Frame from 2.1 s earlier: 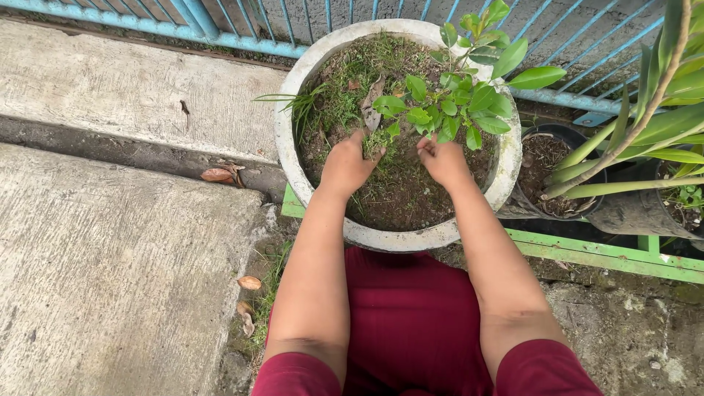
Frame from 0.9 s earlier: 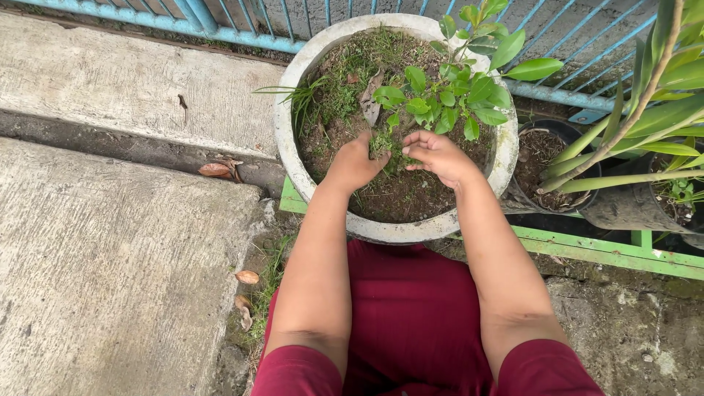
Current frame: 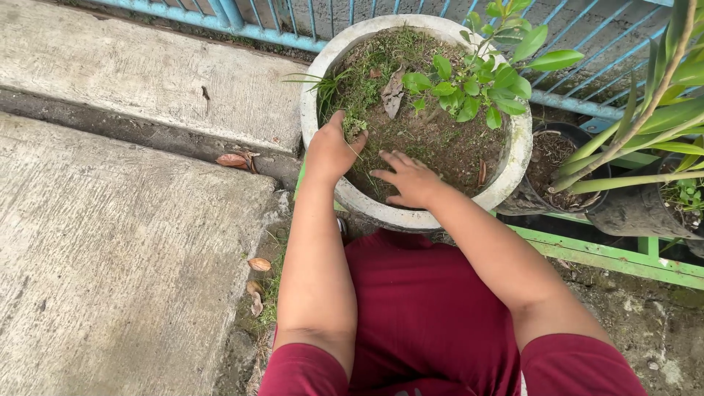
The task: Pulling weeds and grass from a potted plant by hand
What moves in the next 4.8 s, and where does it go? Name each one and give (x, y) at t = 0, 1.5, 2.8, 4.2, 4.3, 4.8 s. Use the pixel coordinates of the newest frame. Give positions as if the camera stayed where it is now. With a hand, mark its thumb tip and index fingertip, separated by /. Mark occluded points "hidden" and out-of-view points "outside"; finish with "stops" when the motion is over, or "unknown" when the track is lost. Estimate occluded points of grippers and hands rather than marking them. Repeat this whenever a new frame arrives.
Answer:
bunch of green weeds: (353, 126) (368, 126) (376, 127) stops
left hand: (364, 134)/(342, 116) (378, 136)/(358, 114) (384, 140)/(365, 116) stops
right hand: (389, 200)/(373, 173) (410, 174)/(408, 166) (422, 172)/(420, 163) (444, 161)/(440, 150) (438, 164)/(437, 150) (448, 160)/(443, 152)

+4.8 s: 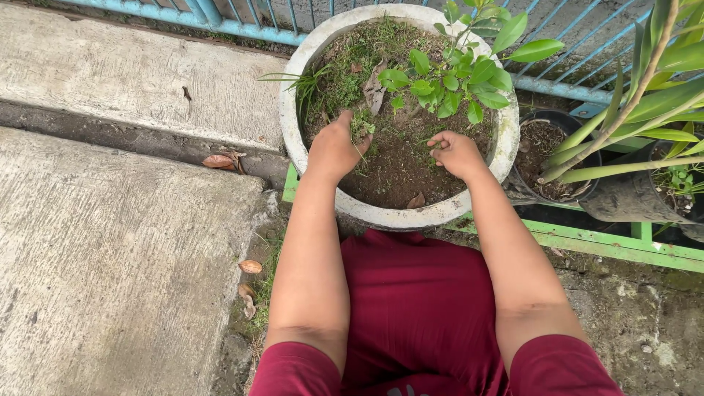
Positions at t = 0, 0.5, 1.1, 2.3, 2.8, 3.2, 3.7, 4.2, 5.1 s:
bunch of green weeds: (362, 126) (366, 130) (390, 143) (380, 131) (366, 127) (358, 126) (351, 124) (335, 122) (337, 119)
left hand: (369, 139)/(351, 117) (373, 145)/(354, 119) (391, 160)/(380, 133) (378, 151)/(370, 118) (367, 148)/(357, 115) (363, 143)/(350, 112) (355, 141)/(343, 110) (341, 140)/(326, 109) (342, 137)/(329, 107)
right hand: (435, 154)/(430, 147) (425, 164)/(423, 155) (414, 154)/(410, 143) (420, 177)/(416, 163) (433, 133)/(437, 130) (367, 170)/(383, 150) (384, 176)/(373, 163) (347, 164)/(347, 159) (384, 136)/(374, 128)

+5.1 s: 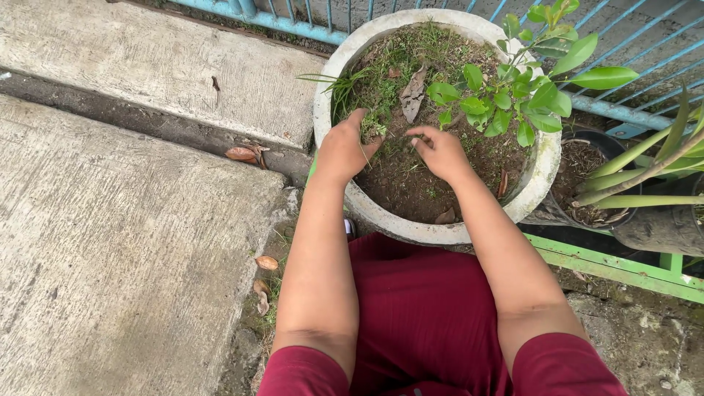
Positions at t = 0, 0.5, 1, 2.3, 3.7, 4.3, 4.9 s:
right hand: (418, 147)/(409, 137) (423, 152)/(407, 139) (420, 154)/(415, 145) (430, 153)/(426, 144) (419, 175)/(420, 147) (436, 150)/(430, 140) (422, 147)/(418, 138)

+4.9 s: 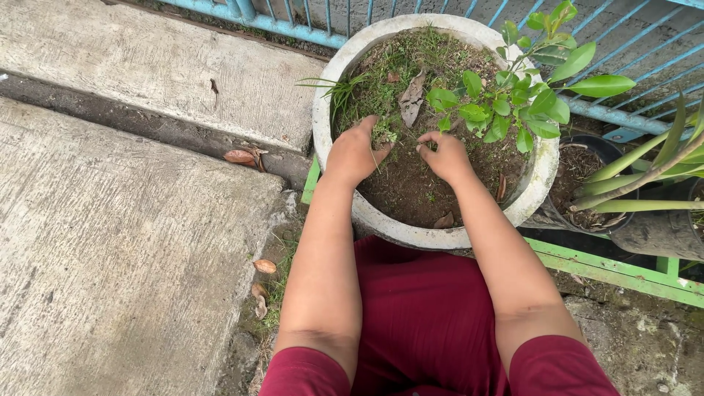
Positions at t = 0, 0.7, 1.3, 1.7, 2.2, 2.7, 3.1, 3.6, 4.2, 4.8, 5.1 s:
bunch of green weeds: (384, 133) (407, 151) (362, 134) (322, 167) (275, 225) (252, 269) (275, 295) (275, 294) hidden hidden hidden
left hand: (385, 152)/(375, 120) (422, 173)/(397, 136) (370, 153)/(351, 123) (336, 181)/(312, 154) (288, 232)/(270, 217) (265, 276)/(242, 262) (279, 326)/(273, 290) (271, 307)/(270, 295) (342, 175)/(339, 158) (379, 144)/(374, 134) (372, 136)/(366, 124)
right hand: (422, 152)/(419, 143) (419, 165)/(417, 131) (419, 200)/(420, 177) (440, 193)/(436, 186) (458, 179)/(453, 168) (456, 178)/(456, 176) (458, 184)/(453, 174) (447, 194)/(442, 174) (396, 207)/(400, 164) (404, 189)/(395, 174) (442, 164)/(432, 151)

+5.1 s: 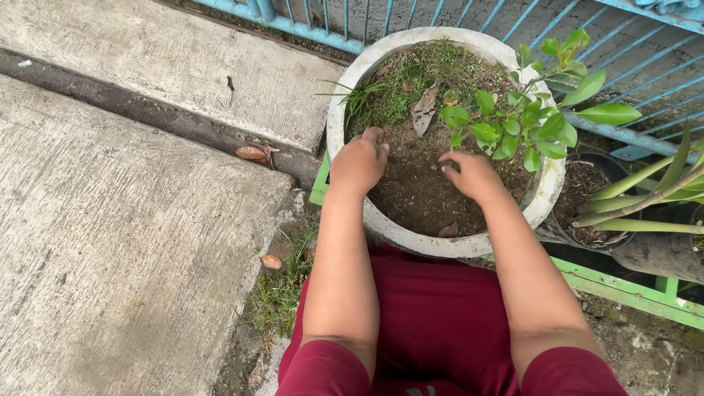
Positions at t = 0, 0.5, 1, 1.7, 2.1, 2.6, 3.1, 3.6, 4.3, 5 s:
small tuft of weed sprigs: hidden hidden hidden hidden (418, 152) (415, 149) (418, 140) (412, 136) hidden hidden
left hand: (383, 145)/(377, 133) (380, 138)/(374, 125) (375, 136)/(369, 124) (386, 140)/(382, 126) (391, 139)/(387, 125) (411, 159)/(412, 143) (414, 147)/(409, 140) (407, 141)/(410, 130) (406, 148)/(410, 143) (415, 156)/(422, 147)
right hand: (449, 175)/(439, 163) (420, 192)/(432, 165) (374, 171)/(379, 146) (422, 153)/(405, 136) (423, 154)/(413, 138) (420, 153)/(409, 124) (425, 146)/(423, 128) (387, 197)/(393, 162) (460, 166)/(460, 158) (425, 183)/(423, 172)

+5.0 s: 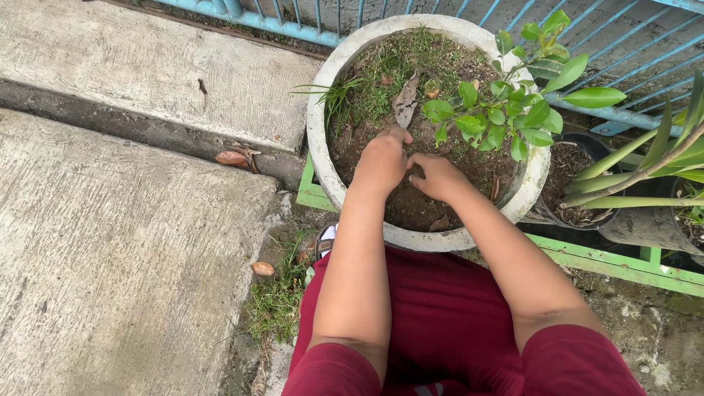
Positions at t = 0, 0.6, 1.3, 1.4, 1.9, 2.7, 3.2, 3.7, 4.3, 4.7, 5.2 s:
left hand: (399, 152)/(406, 142) (395, 154)/(402, 151) (400, 158)/(404, 153) (403, 157)/(407, 153) (403, 157)/(407, 152) (399, 158)/(403, 152) (397, 155)/(400, 150) (398, 156)/(400, 151) (399, 154)/(401, 149) (403, 156)/(405, 153) (430, 156)/(427, 150)
right hand: (412, 178)/(409, 167) (460, 160)/(453, 159) (436, 204)/(461, 183) (435, 211)/(449, 185) (464, 175)/(457, 156) (449, 186)/(440, 173) (459, 162)/(451, 154) (444, 171)/(441, 167) (432, 161)/(429, 154) (435, 158)/(431, 154) (442, 161)/(442, 152)

